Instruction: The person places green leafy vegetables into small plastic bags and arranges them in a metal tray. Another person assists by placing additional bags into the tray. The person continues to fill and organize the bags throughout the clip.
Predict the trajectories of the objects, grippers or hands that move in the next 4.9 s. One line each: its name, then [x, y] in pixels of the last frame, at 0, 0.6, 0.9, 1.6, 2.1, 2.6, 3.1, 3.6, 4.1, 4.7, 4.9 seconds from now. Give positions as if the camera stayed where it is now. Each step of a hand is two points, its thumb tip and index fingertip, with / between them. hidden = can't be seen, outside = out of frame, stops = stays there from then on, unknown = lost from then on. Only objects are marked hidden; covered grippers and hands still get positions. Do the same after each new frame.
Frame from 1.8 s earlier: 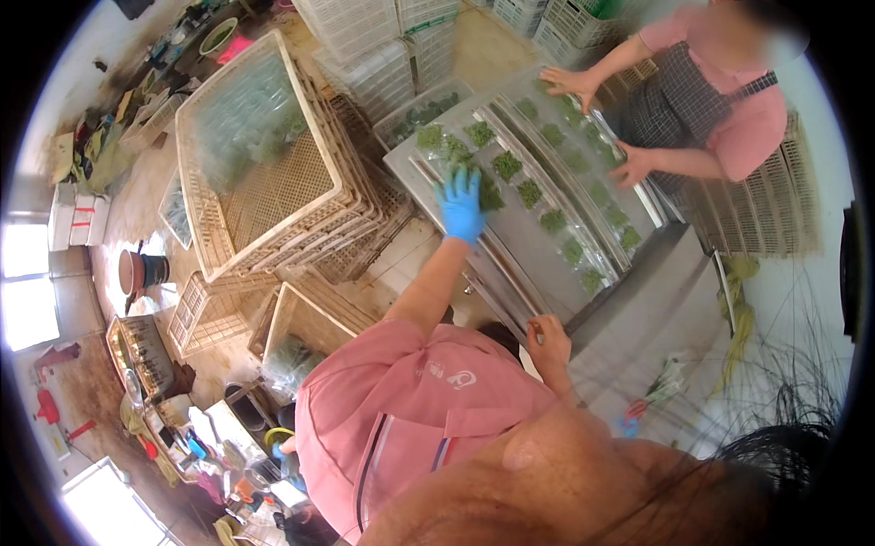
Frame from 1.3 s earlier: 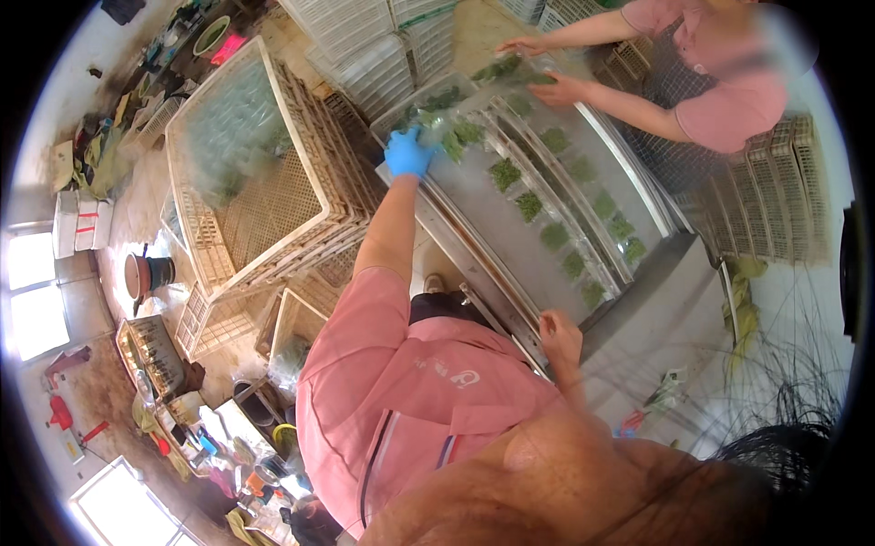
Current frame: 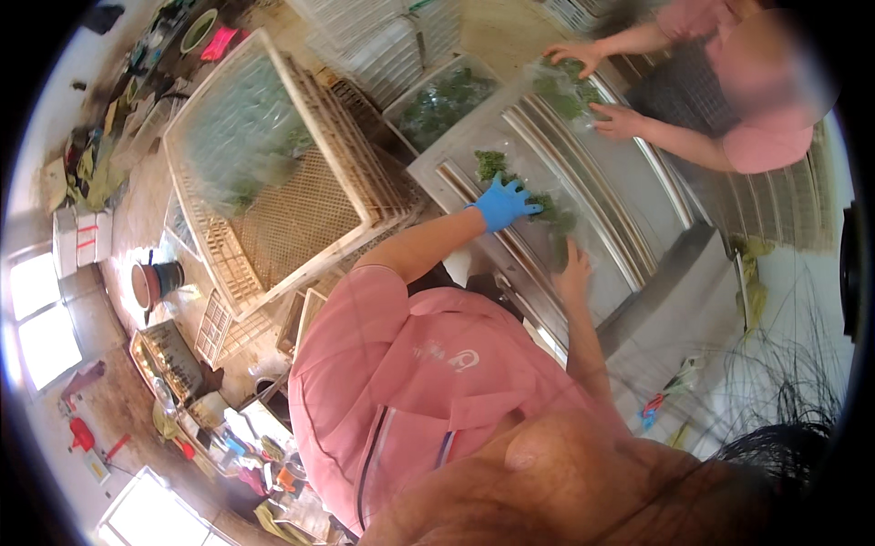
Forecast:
bunch of vacuum-sealed bags of greens: [528, 199] [456, 121] [418, 132] hidden hidden hidden hidden hidden hidden hidden hidden
bunch of open bags of greens: [271, 167] [271, 167] [271, 167] [271, 167] [257, 203] [267, 202] [208, 197] [499, 194] [606, 256] [635, 257] [632, 264]
left hand: [515, 211]/[539, 206] [446, 270]/[456, 245] [397, 288]/[395, 268] [326, 269]/[322, 252] [249, 223]/[213, 201] [256, 198]/[252, 188] [205, 220]/[197, 212] [458, 175]/[472, 164] [601, 228]/[608, 218] [574, 234]/[601, 195] [554, 258]/[565, 239]
right hand: [557, 267]/[569, 237] [455, 138]/[458, 112] [497, 159]/[513, 141] [345, 116]/[343, 97] [285, 196]/[260, 150] [279, 182]/[278, 175] [228, 182]/[220, 189] [538, 218]/[533, 208] [619, 257]/[625, 257] [609, 287]/[647, 268] [603, 302]/[627, 292]

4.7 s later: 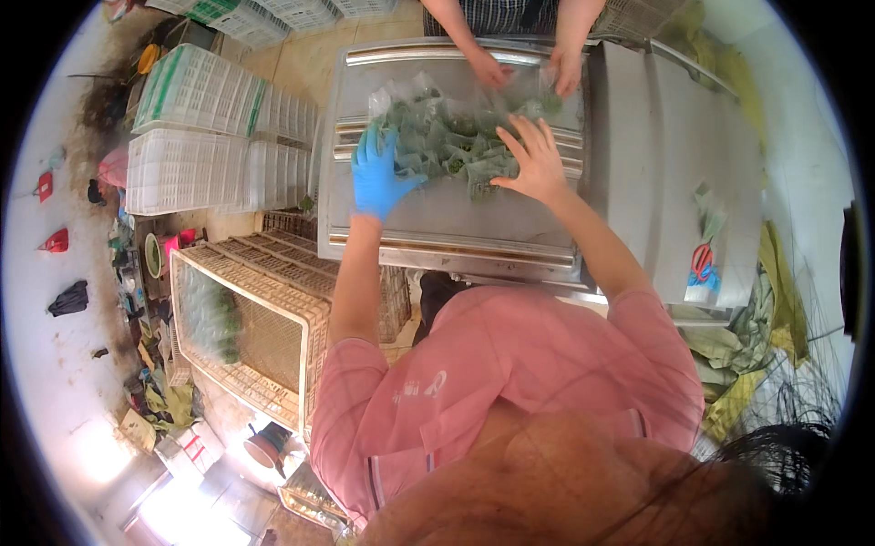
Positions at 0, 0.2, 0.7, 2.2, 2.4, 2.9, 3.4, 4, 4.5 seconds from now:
bunch of open bags of greens: [451, 141] [431, 148] stops
small clear bag of greens: hidden hidden [482, 213] [524, 215] [518, 232] [536, 241] stops
small clear bag of greens: hidden hidden hidden hidden hidden hidden hidden [521, 219] [478, 222]
left hand: [419, 174]/[394, 127] [434, 206]/[422, 184] [461, 211]/[467, 210] [503, 232]/[500, 218] [501, 246]/[499, 234] [520, 250]/[519, 240] [518, 248]/[515, 237] [494, 221]/[495, 211] [454, 227]/[454, 212]
right hand: [496, 180]/[499, 130] [508, 198]/[512, 167] [505, 199]/[502, 206] [542, 237]/[549, 236] [543, 256]/[549, 253] [555, 285]/[556, 282] [552, 188]/[552, 177] [542, 236]/[539, 231] [496, 257]/[497, 250]

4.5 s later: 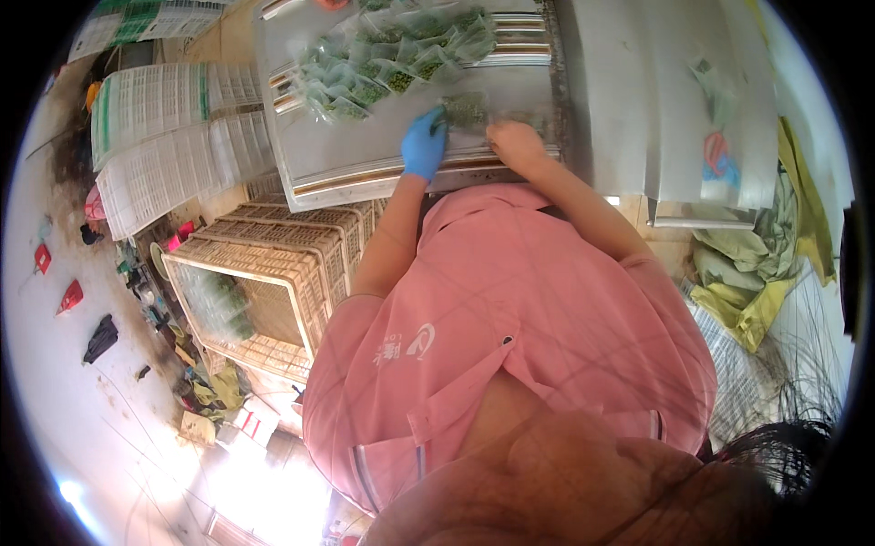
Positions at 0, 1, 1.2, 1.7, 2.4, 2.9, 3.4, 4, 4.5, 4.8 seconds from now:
small clear bag of greens: [466, 112] [476, 128] [475, 129] [464, 134] stops
left hand: [443, 124]/[441, 109] [445, 149]/[443, 140] [440, 160]/[437, 152] [453, 140]/[444, 138] [407, 133]/[403, 129] [402, 126]/[404, 122] [432, 143]/[433, 126] [403, 143]/[399, 131] [400, 147]/[400, 138] [412, 157]/[412, 149]
right hand: [495, 146]/[494, 138] [503, 169]/[497, 165] [503, 173]/[498, 168] [512, 172]/[506, 169] [429, 87]/[423, 79] [448, 129]/[446, 128] [448, 130]/[446, 128] [445, 136]/[440, 130] [449, 166]/[448, 157] [454, 173]/[456, 170]

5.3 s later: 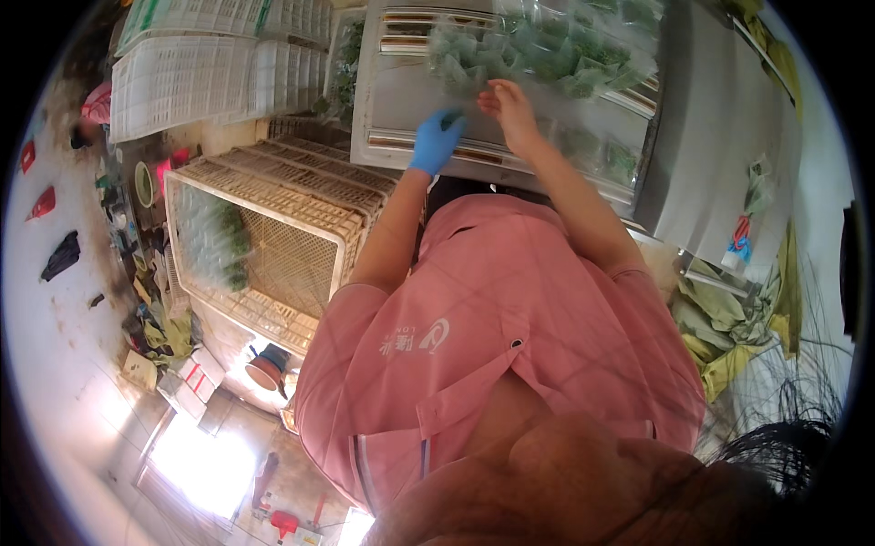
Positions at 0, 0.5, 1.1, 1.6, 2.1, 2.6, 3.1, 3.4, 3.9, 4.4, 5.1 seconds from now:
small clear bag of greens: hidden [452, 96] [469, 99] [466, 114] stops
small clear bag of greens: hidden hidden hidden hidden [442, 46] [428, 90] [422, 104] [414, 110] stops
small clear bag of greens: hidden hidden hidden hidden hidden [467, 41] [467, 41] [467, 41] [460, 47] [415, 88] [412, 103]
left hand: [461, 120]/[455, 113] [430, 93]/[438, 95] [457, 113]/[451, 99] [451, 116]/[446, 99] [429, 60]/[431, 57] [432, 108]/[424, 91] [420, 121]/[416, 102] [412, 112]/[409, 94] [436, 45]/[439, 40] [404, 84]/[409, 79] [394, 108]/[389, 97]
right hand: [494, 86]/[491, 77] [489, 95]/[484, 98] [501, 126]/[501, 123] [509, 166]/[508, 163] [477, 115]/[480, 123] [473, 124]/[477, 116] [476, 152]/[474, 137] [467, 157]/[465, 150] [462, 158]/[467, 152] [426, 91]/[433, 86] [437, 115]/[441, 114]

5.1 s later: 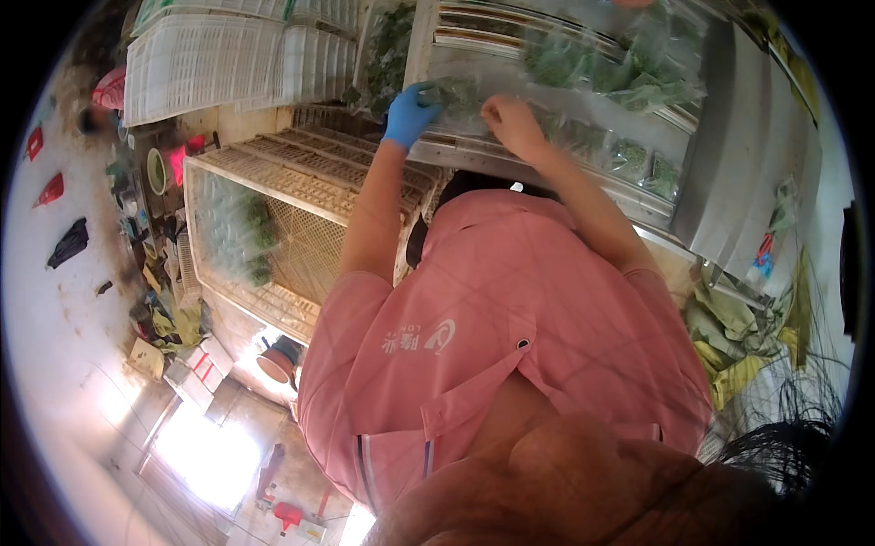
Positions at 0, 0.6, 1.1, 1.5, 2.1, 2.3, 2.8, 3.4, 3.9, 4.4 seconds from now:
small clear bag of greens: hidden hidden hidden hidden [493, 79] [471, 88] [470, 87] [475, 84] [456, 80] [456, 80]
small clear bag of greens: hidden hidden hidden hidden hidden hidden hidden hidden [558, 82] [510, 108]
left hand: [438, 103]/[432, 91] [435, 106]/[430, 94] [427, 119]/[425, 109] [458, 64]/[453, 56] [473, 75]/[470, 72] [445, 76]/[437, 72] [442, 75]/[435, 70] [472, 77]/[467, 55] [537, 81]/[532, 75] [490, 84]/[480, 79]
right hand: [483, 114]/[486, 113] [492, 142]/[488, 127] [481, 152]/[477, 150] [470, 142]/[462, 114] [525, 75]/[525, 65] [498, 76]/[498, 74] [514, 72]/[513, 69] [512, 79]/[510, 75] [581, 103]/[584, 87] [541, 101]/[539, 93]

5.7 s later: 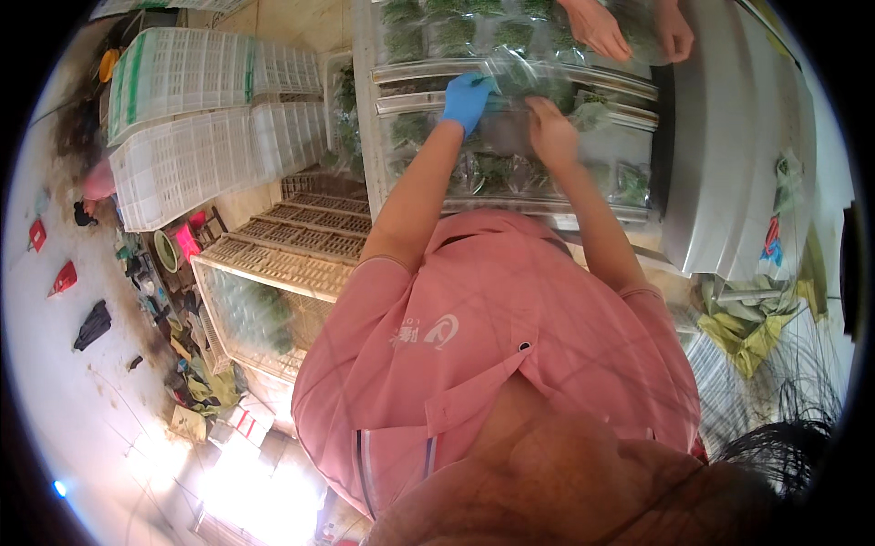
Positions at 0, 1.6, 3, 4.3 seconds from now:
small clear bag of greens: [511, 78] [512, 128] [542, 130] [542, 130]
small clear bag of greens: [591, 112] [591, 112] [618, 147] [648, 148]
left hand: [491, 80]/[492, 81] [502, 98]/[498, 90] [609, 128]/[603, 122] [566, 114]/[556, 100]
right hand: [534, 114]/[529, 102] [517, 146]/[521, 135] [637, 149]/[642, 146] [603, 82]/[602, 72]

